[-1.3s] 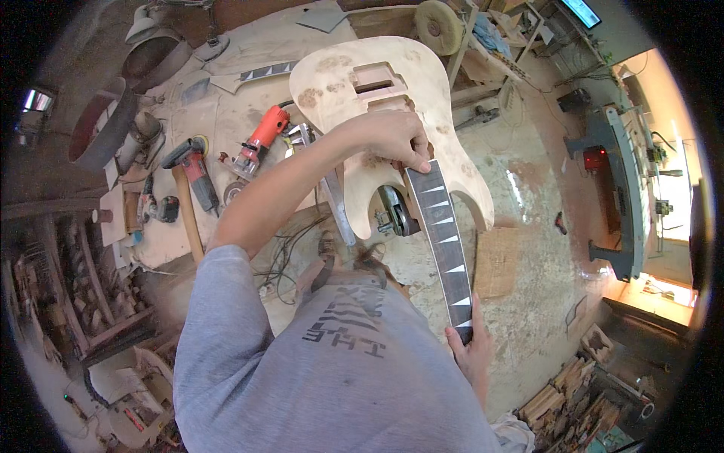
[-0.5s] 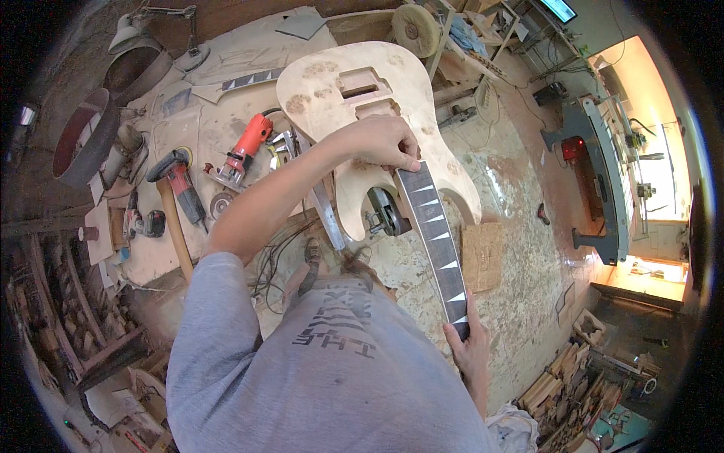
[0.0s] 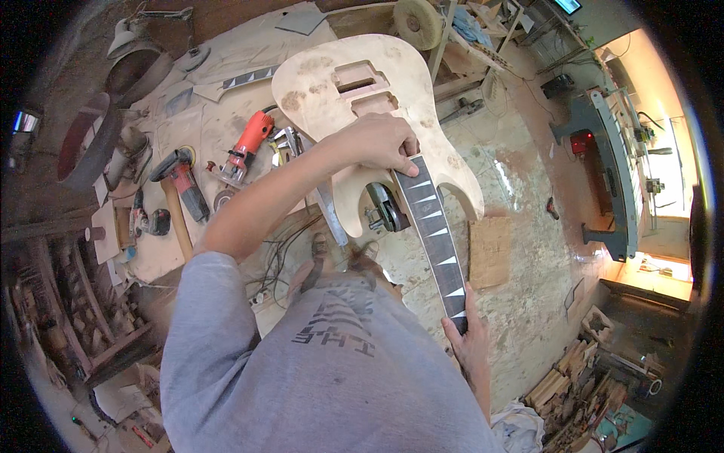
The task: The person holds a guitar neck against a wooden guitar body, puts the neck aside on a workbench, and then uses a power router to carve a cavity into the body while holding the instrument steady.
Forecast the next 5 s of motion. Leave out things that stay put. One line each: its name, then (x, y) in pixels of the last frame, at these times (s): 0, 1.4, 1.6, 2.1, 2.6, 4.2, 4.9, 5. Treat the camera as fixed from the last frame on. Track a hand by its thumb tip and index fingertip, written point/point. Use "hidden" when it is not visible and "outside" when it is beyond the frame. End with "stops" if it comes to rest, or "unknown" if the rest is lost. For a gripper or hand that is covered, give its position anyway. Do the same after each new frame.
guitar neck with dark fretboard and triangular inlays: (441, 247) (465, 225) (466, 216) (462, 210) (430, 233) (401, 283) (198, 256) (199, 235)
left hand: (410, 173)/(406, 155) (392, 181)/(385, 162) (388, 182)/(382, 159) (399, 186)/(387, 166) (370, 169)/(368, 153) (284, 176)/(289, 173) (234, 239)/(268, 228) (215, 216)/(254, 205)
right hand: (443, 323)/(468, 284) (427, 305)/(428, 299) (430, 302)/(430, 302) (427, 298)/(429, 296) (441, 299)/(441, 296) (399, 310)/(407, 292) (284, 287)/(279, 239) (297, 271)/(304, 232)

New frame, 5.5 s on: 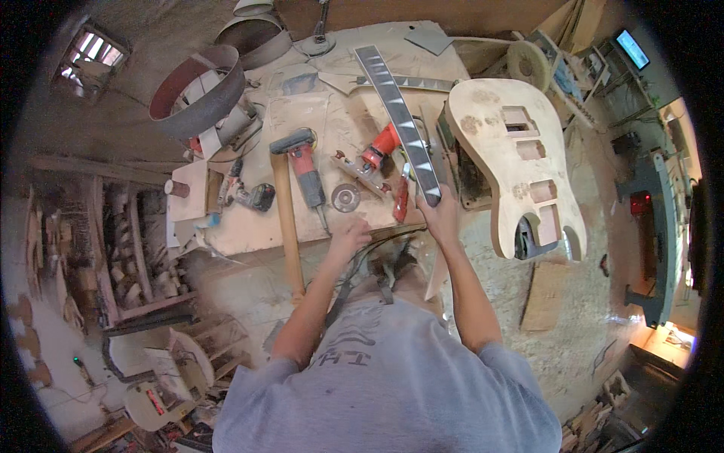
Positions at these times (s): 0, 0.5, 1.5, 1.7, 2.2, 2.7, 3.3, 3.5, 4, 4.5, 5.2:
guitar neck with dark fretboard and triangular inlays: (406, 129) (333, 151) stops
orange-red handheld power router: (378, 151) (378, 151) (392, 144) (401, 177) (525, 327) (634, 307) (597, 194) (597, 195) (600, 202) (601, 195) (619, 195)
left hand: (361, 221)/(367, 223) (317, 241)/(322, 240) (317, 280)/(319, 278) (312, 256)/(314, 255) (359, 187)/(363, 189) (466, 191)/(491, 169) (517, 200)/(532, 164) (519, 203)/(534, 166) (519, 208)/(534, 167) (526, 198)/(541, 156) (629, 207)/(638, 171)
right hand: (416, 198)/(432, 189) (327, 208)/(348, 188) (372, 150)/(374, 152) (373, 189)/(393, 169) (463, 319)/(496, 282) (620, 282)/(636, 274) (565, 182)/(586, 170) (569, 188)/(592, 171) (568, 194)/(593, 182) (562, 190)/(589, 175) (568, 180)/(590, 167)

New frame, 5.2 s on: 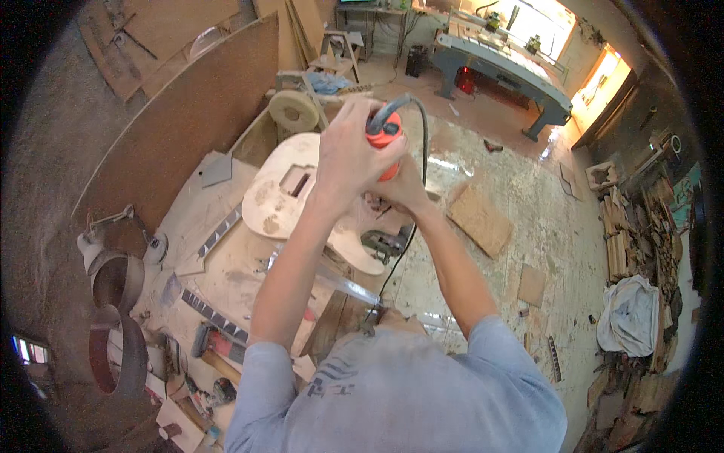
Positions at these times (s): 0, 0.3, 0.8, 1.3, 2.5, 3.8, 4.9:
orange-red handheld power router: (386, 147) (386, 154) (398, 156) (397, 153) (398, 160) (397, 164) (398, 158)
left hand: (404, 140)/(383, 108) (374, 171)/(352, 128) (351, 210)/(347, 192) (348, 207)/(344, 187) (343, 211)/(343, 191) (340, 214)/(342, 196) (342, 209)/(344, 189)
right hand: (358, 180)/(368, 145) (364, 182)/(370, 149) (371, 178)/(381, 147) (370, 175)/(381, 140) (364, 184)/(379, 146) (360, 190)/(379, 150) (365, 180)/(384, 140)

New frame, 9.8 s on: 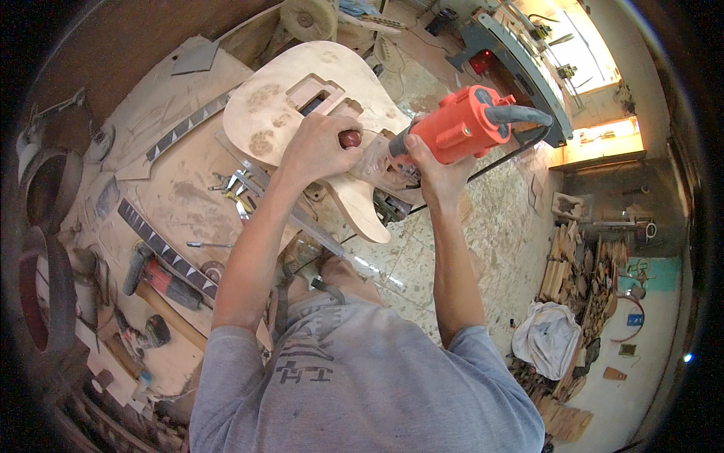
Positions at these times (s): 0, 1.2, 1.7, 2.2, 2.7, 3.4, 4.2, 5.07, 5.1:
left hand: (353, 146)/(357, 130) (355, 146)/(357, 135) (355, 146)/(358, 134) (354, 146)/(357, 134) (354, 147)/(357, 139) (356, 143)/(359, 136) (358, 141)/(358, 133) (364, 136)/(364, 127) (364, 136)/(364, 127)
right hand: (404, 138)/(442, 104) (405, 139)/(446, 106) (406, 139)/(449, 103) (407, 140)/(445, 104) (405, 140)/(445, 104) (409, 136)/(449, 102) (411, 132)/(450, 98) (418, 125)/(453, 95) (418, 125)/(454, 95)

